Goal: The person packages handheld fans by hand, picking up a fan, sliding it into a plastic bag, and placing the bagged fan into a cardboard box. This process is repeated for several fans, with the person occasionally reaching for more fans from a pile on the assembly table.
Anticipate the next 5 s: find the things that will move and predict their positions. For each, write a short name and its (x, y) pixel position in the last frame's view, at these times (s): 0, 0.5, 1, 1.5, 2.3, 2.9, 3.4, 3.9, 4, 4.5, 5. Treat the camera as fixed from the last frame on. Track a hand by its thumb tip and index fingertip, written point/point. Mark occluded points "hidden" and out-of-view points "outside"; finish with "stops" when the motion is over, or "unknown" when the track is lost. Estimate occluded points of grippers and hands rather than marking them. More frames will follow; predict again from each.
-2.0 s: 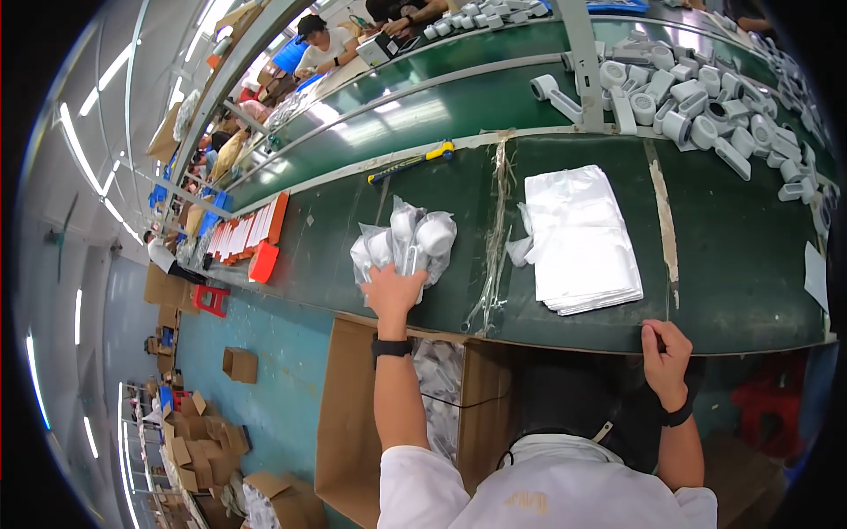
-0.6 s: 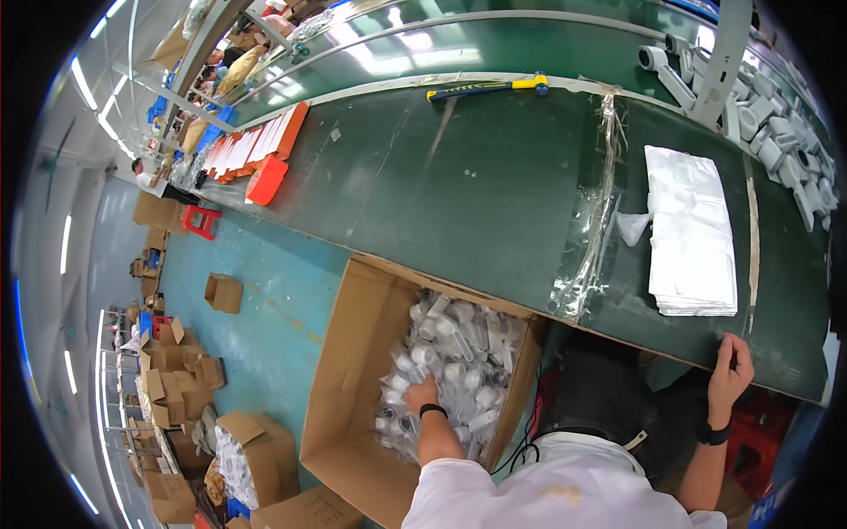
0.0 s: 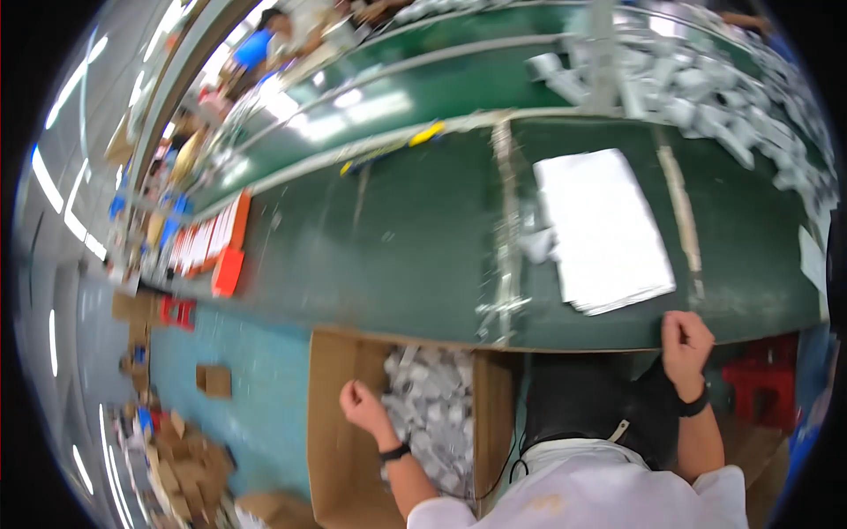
white handheld fan: (719, 132) (719, 132) (712, 132) (706, 146) (716, 287) (683, 264) (708, 314) (667, 328) (665, 319) (654, 302) (707, 288)
clear plastic bag: hidden hidden hidden hidden (600, 230) (633, 300) (653, 308) (655, 298) (654, 292) (659, 295) (703, 301)
left hand: (357, 384)/(354, 381) (573, 299)/(576, 285) (568, 297)/(572, 281) (576, 296)/(580, 281) (597, 263)/(595, 260) (613, 284)/(607, 276) (625, 292)/(621, 290) (643, 305)/(645, 298) (643, 302)/(645, 294) (653, 316)/(663, 308) (676, 359)/(673, 312)
right hand: (671, 317)/(670, 318) (713, 299)/(715, 280) (719, 171)/(734, 147) (717, 180)/(725, 174) (687, 329)/(691, 301) (655, 309)/(661, 285) (694, 365)/(699, 315) (674, 360)/(668, 307) (669, 351)/(667, 301) (652, 348)/(682, 282) (706, 313)/(694, 299)

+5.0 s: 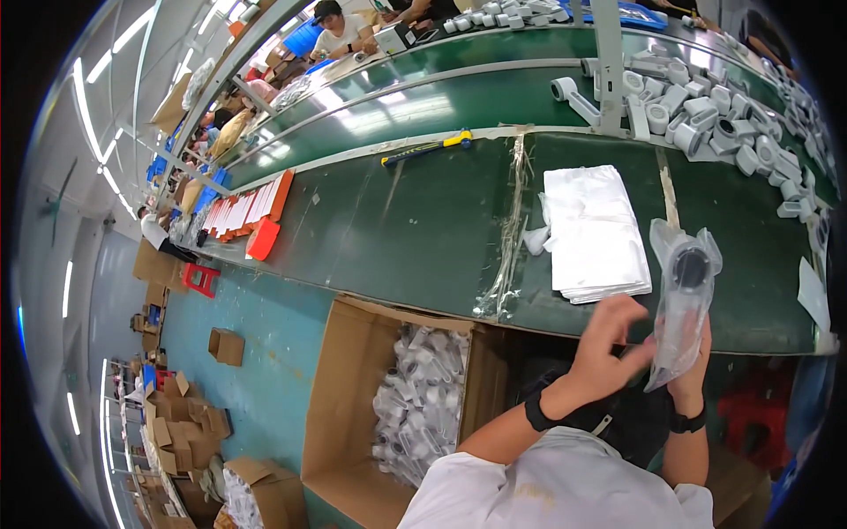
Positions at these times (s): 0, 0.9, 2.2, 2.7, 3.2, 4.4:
white handheld fan: (686, 291) (401, 231) (433, 230) stops
clear plastic bag: (682, 304) (411, 236) (432, 234) stops
white handheld fan: hidden hidden (704, 116) (690, 143) (699, 292) (652, 356)
clear plastic bag: hidden hidden hidden (589, 241) (591, 235) (641, 297)
left hand: (650, 351)/(646, 303) (418, 262)/(402, 261) (559, 299)/(551, 275) (560, 291)/(551, 270) (597, 270)/(593, 261) (620, 272)/(620, 276)
right hand: (684, 315)/(675, 302) (654, 307)/(653, 300) (705, 142)/(697, 119) (713, 164)/(720, 146) (690, 315)/(695, 299) (658, 381)/(678, 315)

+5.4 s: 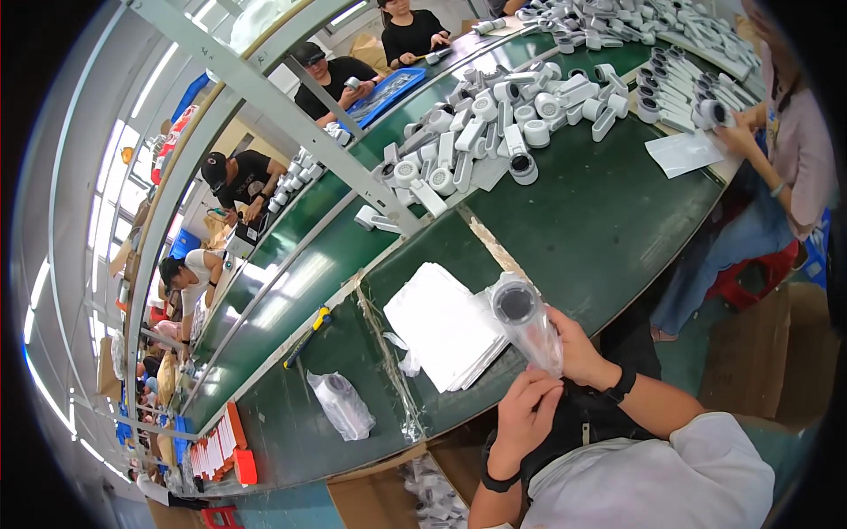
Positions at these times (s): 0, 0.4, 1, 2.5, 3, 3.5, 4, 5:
white handheld fan: (524, 317) (487, 345) (312, 429) (326, 408) stops
clear plastic bag: (525, 324) (495, 353) (312, 432) (325, 411) stops
white handheld fan: (520, 159) (520, 159) (520, 159) (520, 159) (522, 160) (496, 183) (532, 316) (500, 309)
clear plastic bag: hidden hidden hidden hidden hidden (454, 328) (449, 320) (491, 357)
left hand: (557, 386)/(555, 381) (506, 380)/(497, 355) (339, 449)/(319, 453) (414, 392)/(413, 390) (412, 398)/(414, 398) (412, 393)/(413, 392) (470, 346)/(462, 337) (479, 347)/(471, 336)
right hand: (528, 339)/(526, 308) (511, 360)/(508, 338) (510, 372)/(508, 365) (550, 173)/(542, 153) (536, 147)/(513, 144) (522, 184)/(505, 158) (541, 343)/(537, 330) (500, 348)/(507, 321)

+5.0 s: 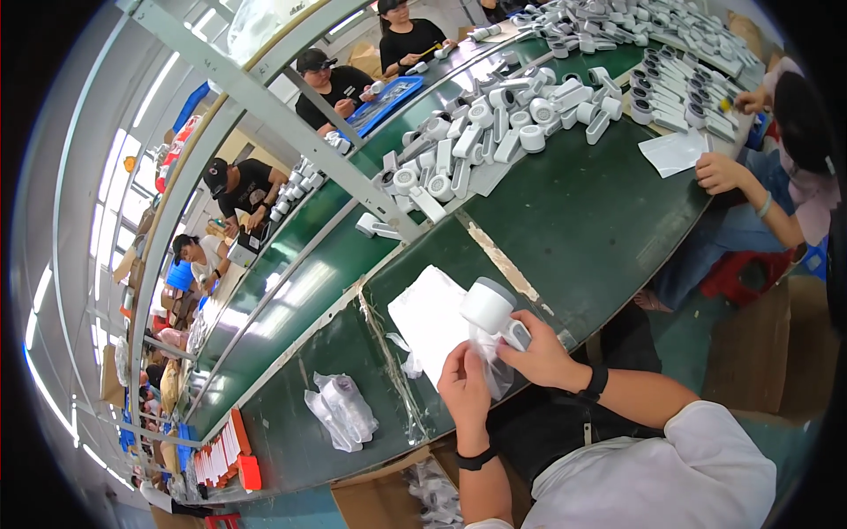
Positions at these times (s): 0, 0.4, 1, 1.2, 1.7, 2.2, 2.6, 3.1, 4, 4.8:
white handheld fan: (495, 313) (473, 323) (489, 334) (501, 363) (524, 356) (505, 380) (502, 362) (503, 366) (477, 334) (506, 309)
clear plastic bag: (490, 362) (457, 362) (454, 374) (463, 351) (478, 355) (483, 349) (478, 342) (484, 352) (437, 326) (487, 304)
left hand: (476, 352)/(468, 341) (449, 368)/(448, 361) (442, 366)/(441, 358) (448, 363)/(447, 355) (457, 356)/(457, 349) (461, 356)/(462, 350) (460, 359)/(457, 352) (471, 358)/(469, 355) (452, 362)/(445, 360) (493, 377)/(489, 380)
right hand: (497, 352)/(504, 325) (494, 351)/(496, 320) (506, 363)/(501, 332) (523, 382)/(511, 353) (543, 377)/(531, 342) (535, 388)/(516, 330) (528, 373)/(508, 343) (529, 374)/(506, 340) (498, 351)/(485, 319) (514, 327)/(509, 302)

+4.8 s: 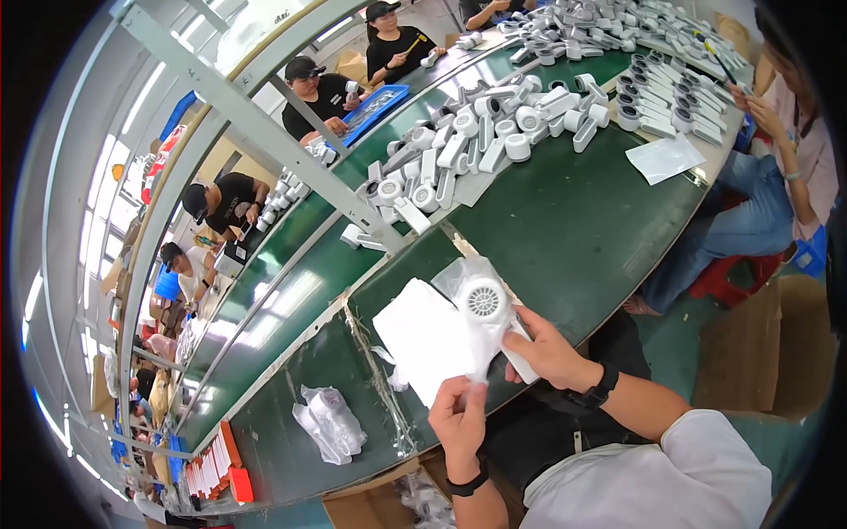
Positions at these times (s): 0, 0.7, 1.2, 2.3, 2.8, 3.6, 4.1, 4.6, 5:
white handheld fan: (495, 317) (486, 342) (485, 334) (458, 328) (466, 323) (457, 345) (424, 353) (424, 348) (409, 355)
clear plastic bag: (476, 311) (467, 333) (465, 322) (446, 324) (451, 323) (460, 352) (437, 359) (436, 353) (421, 359)
left hand: (482, 385)/(479, 388) (461, 368)/(436, 353) (454, 360)/(442, 354) (466, 364)/(455, 358) (467, 373)/(461, 368) (477, 373)/(475, 355) (440, 376)/(442, 351) (446, 365)/(440, 349) (432, 368)/(431, 354)
right hand: (503, 336)/(498, 309) (500, 351)/(486, 358) (496, 346)/(481, 347) (481, 357)/(474, 317) (477, 340)/(475, 318) (484, 365)/(484, 337) (507, 346)/(500, 336) (493, 369)/(492, 345) (515, 358)/(520, 344)

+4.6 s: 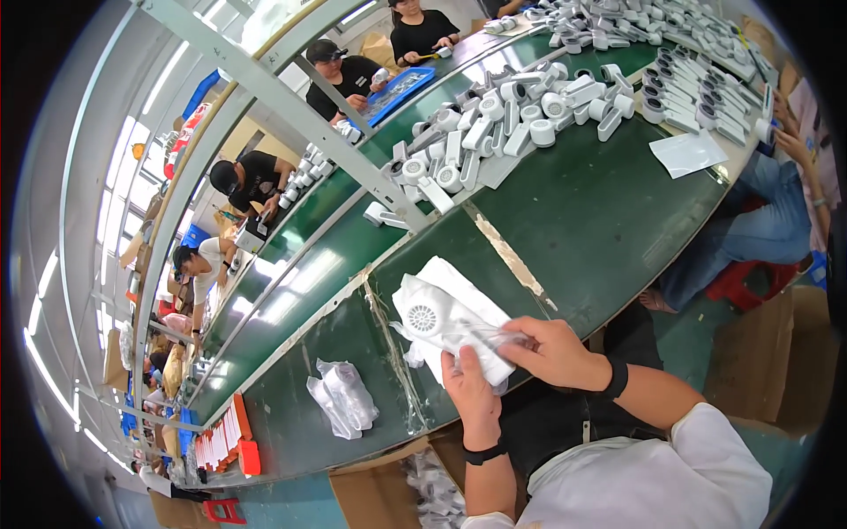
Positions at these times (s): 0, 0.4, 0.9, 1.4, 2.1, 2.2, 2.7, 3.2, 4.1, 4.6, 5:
white handheld fan: (441, 325) (425, 332) (415, 341) (456, 334) (423, 353) (426, 353) (436, 346) (310, 454) (319, 411) stops
clear plastic bag: (453, 331) (437, 337) (426, 345) (464, 341) (436, 354) (439, 353) (441, 351) (310, 455) (317, 413) stops
clear plastic bag: hidden hidden hidden hidden hidden hidden (490, 401) (349, 474) (355, 449) (474, 398) (468, 388)
left hand: (462, 344)/(456, 328) (448, 346)/(447, 332) (436, 354)/(437, 338) (467, 356)/(477, 340) (438, 361)/(429, 345) (447, 359)/(432, 346) (471, 373)/(474, 362) (328, 466)/(325, 466) (345, 443)/(332, 424) (459, 416)/(441, 367) (448, 391)/(454, 386)
right hand: (507, 350)/(508, 326) (530, 340)/(536, 326) (508, 374)/(511, 370) (495, 351)/(484, 337) (517, 353)/(508, 332) (508, 357)/(503, 321) (487, 385)/(482, 353) (518, 347)/(514, 334) (524, 337)/(522, 328) (490, 391)/(482, 377) (490, 379)/(484, 361)

